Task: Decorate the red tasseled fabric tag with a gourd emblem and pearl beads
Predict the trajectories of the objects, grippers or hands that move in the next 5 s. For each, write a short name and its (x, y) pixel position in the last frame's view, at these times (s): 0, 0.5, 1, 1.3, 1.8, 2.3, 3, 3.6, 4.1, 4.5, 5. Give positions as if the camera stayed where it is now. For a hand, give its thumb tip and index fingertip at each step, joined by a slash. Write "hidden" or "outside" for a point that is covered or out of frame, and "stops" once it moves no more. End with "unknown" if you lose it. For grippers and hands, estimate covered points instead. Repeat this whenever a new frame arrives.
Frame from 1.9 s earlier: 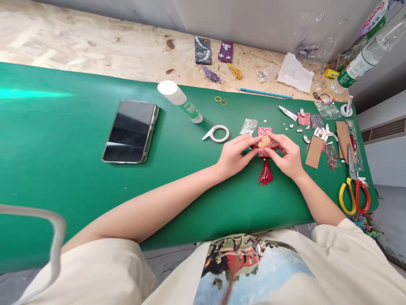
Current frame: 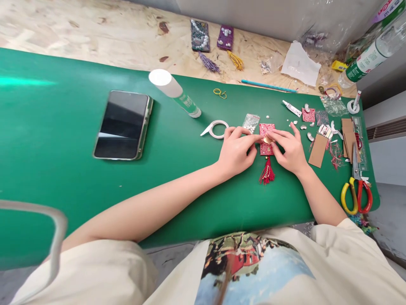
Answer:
gold gourd emblem: (267, 139) (267, 140) (269, 139) (269, 138) (285, 127) (284, 126) (279, 131) (285, 128) (271, 135) (261, 141) (262, 141)
right hand: (272, 143)/(263, 135) (270, 144)/(263, 136) (265, 143)/(267, 126) (264, 140)/(266, 126) (289, 126)/(287, 115) (284, 131)/(287, 120) (281, 131)/(280, 128) (288, 128)/(288, 132) (274, 138)/(274, 133) (266, 144)/(266, 146) (268, 145)/(269, 144)

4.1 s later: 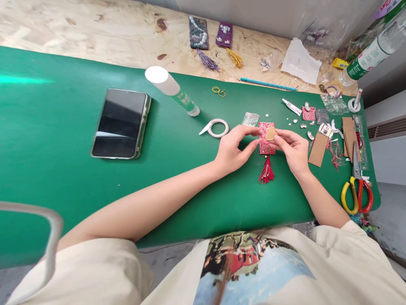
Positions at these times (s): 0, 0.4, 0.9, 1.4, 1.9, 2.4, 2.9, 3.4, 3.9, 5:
gold gourd emblem: (270, 134) (260, 140) (261, 140) (257, 136) (248, 130) (258, 117) (264, 132) (243, 88) hidden (256, 166)
small white glue tube: (292, 107) (292, 107) (292, 107) (292, 107) (290, 105) (278, 127) (285, 140) (299, 129) (293, 130) (288, 132)
tiny white glue tube cap: (284, 100) (284, 100) (284, 100) (284, 100) (284, 100) (270, 121) (269, 139) (250, 99) hidden (253, 107)
left hand: (258, 140)/(260, 133) (258, 142)/(258, 140) (257, 137)/(258, 135) (259, 138)/(256, 134) (251, 132)/(251, 121) (264, 134)/(267, 123) (267, 141)/(266, 139) (247, 102)/(247, 104) (251, 102)/(253, 103) (269, 148)/(267, 138)
right hand: (274, 136)/(274, 131) (265, 143)/(265, 145) (267, 144)/(268, 142) (273, 137)/(272, 138) (284, 102)/(289, 101) (277, 128)/(275, 122) (273, 142)/(277, 136) (290, 127)/(294, 124) (292, 130)/(292, 125) (280, 142)/(279, 139)

